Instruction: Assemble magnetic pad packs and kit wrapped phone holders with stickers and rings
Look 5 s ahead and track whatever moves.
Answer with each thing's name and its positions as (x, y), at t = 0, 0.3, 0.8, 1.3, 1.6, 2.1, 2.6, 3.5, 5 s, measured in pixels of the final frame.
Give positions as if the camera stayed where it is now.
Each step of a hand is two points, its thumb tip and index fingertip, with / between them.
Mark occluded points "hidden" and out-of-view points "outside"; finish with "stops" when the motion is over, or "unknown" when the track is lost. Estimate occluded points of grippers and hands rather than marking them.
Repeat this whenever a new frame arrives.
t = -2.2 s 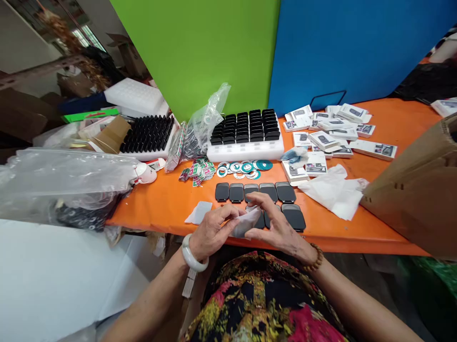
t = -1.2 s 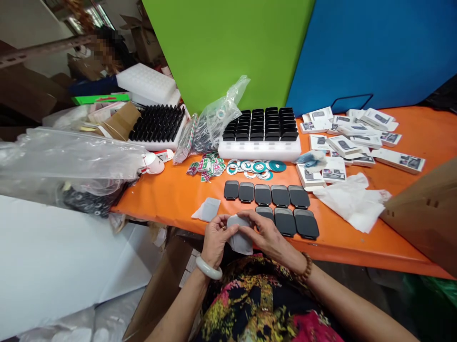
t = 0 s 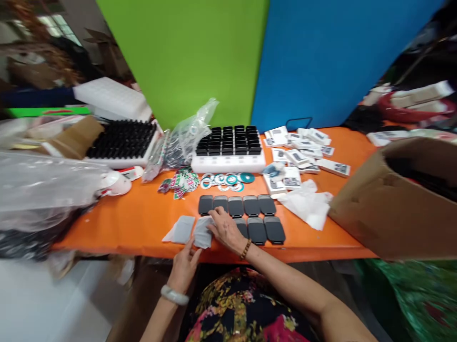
white translucent sleeve: hidden hidden (314, 203) (266, 218) (251, 229) (248, 237) (249, 267) (231, 263) (249, 239)
black phone holder: (236, 230) (236, 230) (236, 230) (236, 230) (236, 230) (236, 230) (236, 230) (241, 232) (244, 242)
left hand: (203, 247)/(200, 239) (202, 241)/(197, 232) (242, 233)/(238, 223) (267, 221)/(263, 213) (249, 217)/(252, 221) (246, 229)/(242, 232) (244, 244)/(235, 247) (226, 258)/(226, 265) (244, 238)/(250, 244)
right hand: (210, 224)/(208, 217) (292, 205)/(289, 206) (319, 210)/(316, 214) (283, 243)/(281, 245) (269, 239)/(272, 223) (257, 232)/(260, 248) (262, 252)/(266, 254) (243, 237)/(239, 223) (249, 241)/(248, 214)

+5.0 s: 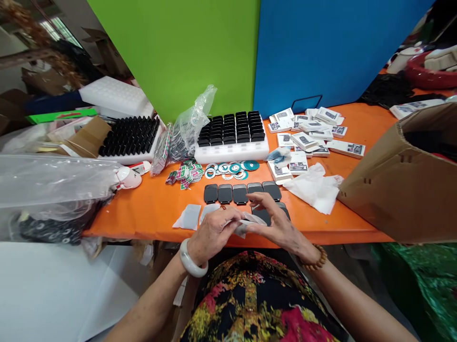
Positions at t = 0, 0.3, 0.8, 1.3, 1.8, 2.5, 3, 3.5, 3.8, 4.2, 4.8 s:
white translucent sleeve: (247, 222) (238, 218) (233, 225) (232, 212) (241, 222) (234, 222) (229, 233) (227, 219) (227, 220) (233, 211) (233, 211)
black phone holder: (245, 226) (241, 223) (234, 227) hidden hidden hidden hidden hidden hidden hidden hidden
left hand: (242, 222)/(248, 226) (223, 211)/(224, 209) (232, 224)/(232, 221) (230, 215)/(228, 220) (234, 215)/(227, 223) (234, 229)/(233, 222) (232, 223)/(232, 220) (220, 227)/(218, 219) (221, 227)/(223, 217) (224, 222)/(224, 212) (245, 221)/(246, 212)
right hand: (247, 225)/(246, 199) (246, 204)/(249, 216) (240, 206)/(246, 217) (243, 205)/(245, 215) (248, 212)/(250, 218) (240, 208)/(239, 208) (234, 229)/(229, 216) (231, 212)/(230, 206) (231, 213)/(229, 210) (280, 195)/(276, 197) (325, 195)/(321, 199)

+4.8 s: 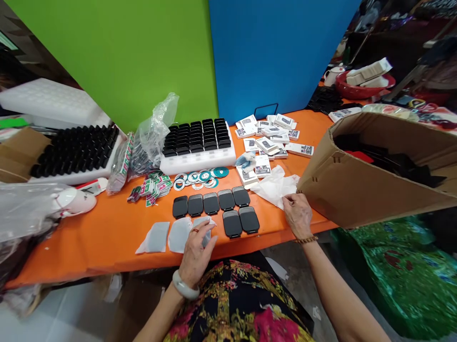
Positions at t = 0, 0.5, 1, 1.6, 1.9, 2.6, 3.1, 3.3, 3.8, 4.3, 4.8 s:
white translucent sleeve: (277, 191) (230, 221) (205, 233) (204, 261) (203, 260) (216, 240) (211, 272) (207, 260) (210, 250) (219, 247) (214, 244)
left hand: (214, 235)/(215, 225) (225, 212)/(236, 213) (220, 226)/(212, 215) (215, 230)/(226, 233) (209, 227)/(209, 226) (216, 244)/(216, 236) (210, 248)/(209, 255) (205, 241)/(202, 252) (208, 240)/(208, 249) (216, 238)/(214, 247) (220, 235)/(224, 241)
right hand: (286, 197)/(284, 200) (250, 237)/(246, 240) (219, 255)/(218, 264) (215, 226)/(214, 227) (217, 229)/(224, 229) (230, 239)/(225, 244) (227, 255)/(226, 257) (232, 229)/(229, 217) (234, 228)/(231, 214) (233, 217)/(241, 214) (226, 230)/(230, 226)

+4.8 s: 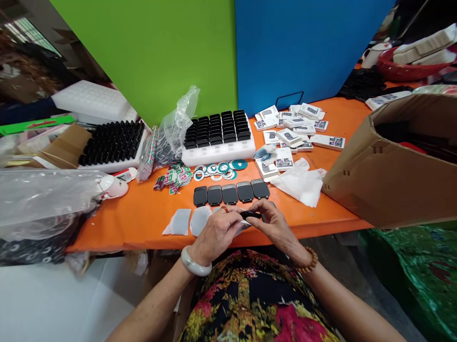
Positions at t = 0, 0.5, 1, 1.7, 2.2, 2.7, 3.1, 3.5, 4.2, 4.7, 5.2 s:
white translucent sleeve: (241, 226) (243, 215) (239, 221) (243, 219) (243, 215) (247, 210) stops
black phone holder: (249, 216) (243, 220) (235, 228) hidden hidden hidden hidden hidden hidden hidden hidden
white translucent sleeve: hidden hidden hidden hidden hidden hidden (308, 187) (268, 204) (251, 226) (255, 230) (252, 227)
left hand: (242, 221)/(246, 227) (236, 213)/(242, 213) (242, 227)/(241, 223) (237, 228)/(233, 214) (238, 230)/(245, 218) (240, 226)/(245, 215) (269, 221)/(265, 213) (266, 200)/(265, 202) (248, 214)/(253, 214) (251, 213)/(250, 223) (258, 230)/(247, 235)
right hand: (248, 217)/(252, 214) (246, 209)/(247, 216) (245, 200)/(245, 201) (246, 214)/(245, 205) (244, 211)/(240, 206) (306, 190)/(305, 188) (316, 198)/(315, 203) (269, 228)/(267, 235) (260, 214)/(259, 213) (263, 222)/(266, 235) (268, 228)/(265, 222)

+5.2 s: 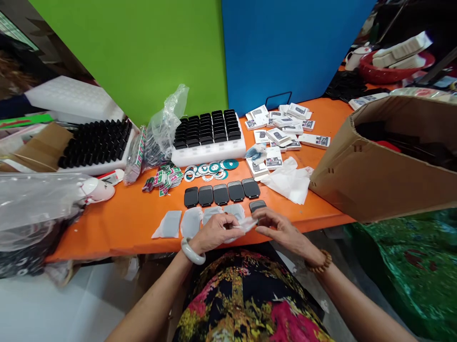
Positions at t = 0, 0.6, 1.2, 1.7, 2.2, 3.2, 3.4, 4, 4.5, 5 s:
phone holder wrapped in white sleeve: (169, 224) (169, 224) (169, 224) (169, 224) (169, 224) (169, 224) (169, 224) (173, 223) (176, 222) (181, 222)
white translucent sleeve: (235, 212) (235, 212) (235, 212) (235, 212) (235, 212) (235, 212) (235, 212) (235, 212) (229, 219) (238, 217)
white translucent sleeve: (241, 228) (247, 227) (259, 222) (254, 229) (258, 225) (255, 227) (260, 215) (256, 215) (264, 211) (264, 211)
black phone holder: (258, 208) (264, 214) (264, 206) (270, 218) (257, 230) hidden hidden hidden hidden hidden
left hand: (247, 231)/(237, 236) (242, 227)/(238, 233) (252, 226)/(252, 232) (261, 233)/(261, 235) (258, 216)/(257, 221) (253, 218)/(248, 213) (242, 218)/(236, 210) (180, 224)/(172, 213) (194, 222)/(184, 213) (201, 221)/(191, 213)
right hand: (257, 228)/(255, 222) (264, 214)/(263, 204) (267, 203)/(275, 199) (266, 219)/(270, 217) (257, 223)/(254, 215) (257, 222)/(254, 209) (262, 209)/(263, 200) (256, 208)/(253, 201) (228, 231)/(226, 212) (238, 228)/(236, 210)

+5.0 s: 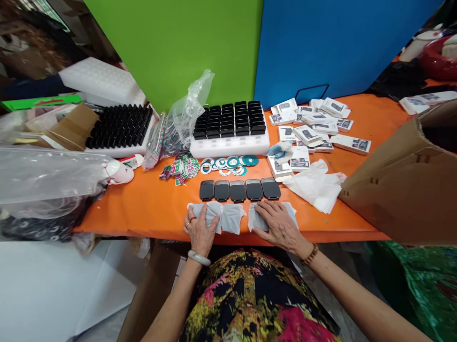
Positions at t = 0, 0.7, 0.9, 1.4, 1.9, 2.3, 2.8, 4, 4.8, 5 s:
white translucent sleeve: hidden hidden hidden hidden (322, 187) (265, 198) (247, 215) (185, 209) (198, 202) (191, 203)
left hand: (215, 215)/(205, 205) (235, 229)/(237, 208) (237, 226)/(239, 208) (246, 218)/(245, 200) (270, 221)/(266, 206) (264, 190)/(265, 190) (246, 200)/(253, 211) (181, 217)/(183, 222) (186, 205)/(193, 212) (194, 207)/(199, 213)
right hand: (254, 228)/(253, 209) (253, 234)/(251, 208) (252, 236)/(250, 207) (325, 192)/(318, 189) (333, 196)/(330, 200) (279, 213)/(276, 217) (254, 200)/(255, 202) (209, 195)/(205, 186) (204, 186)/(214, 178) (205, 196)/(211, 191)

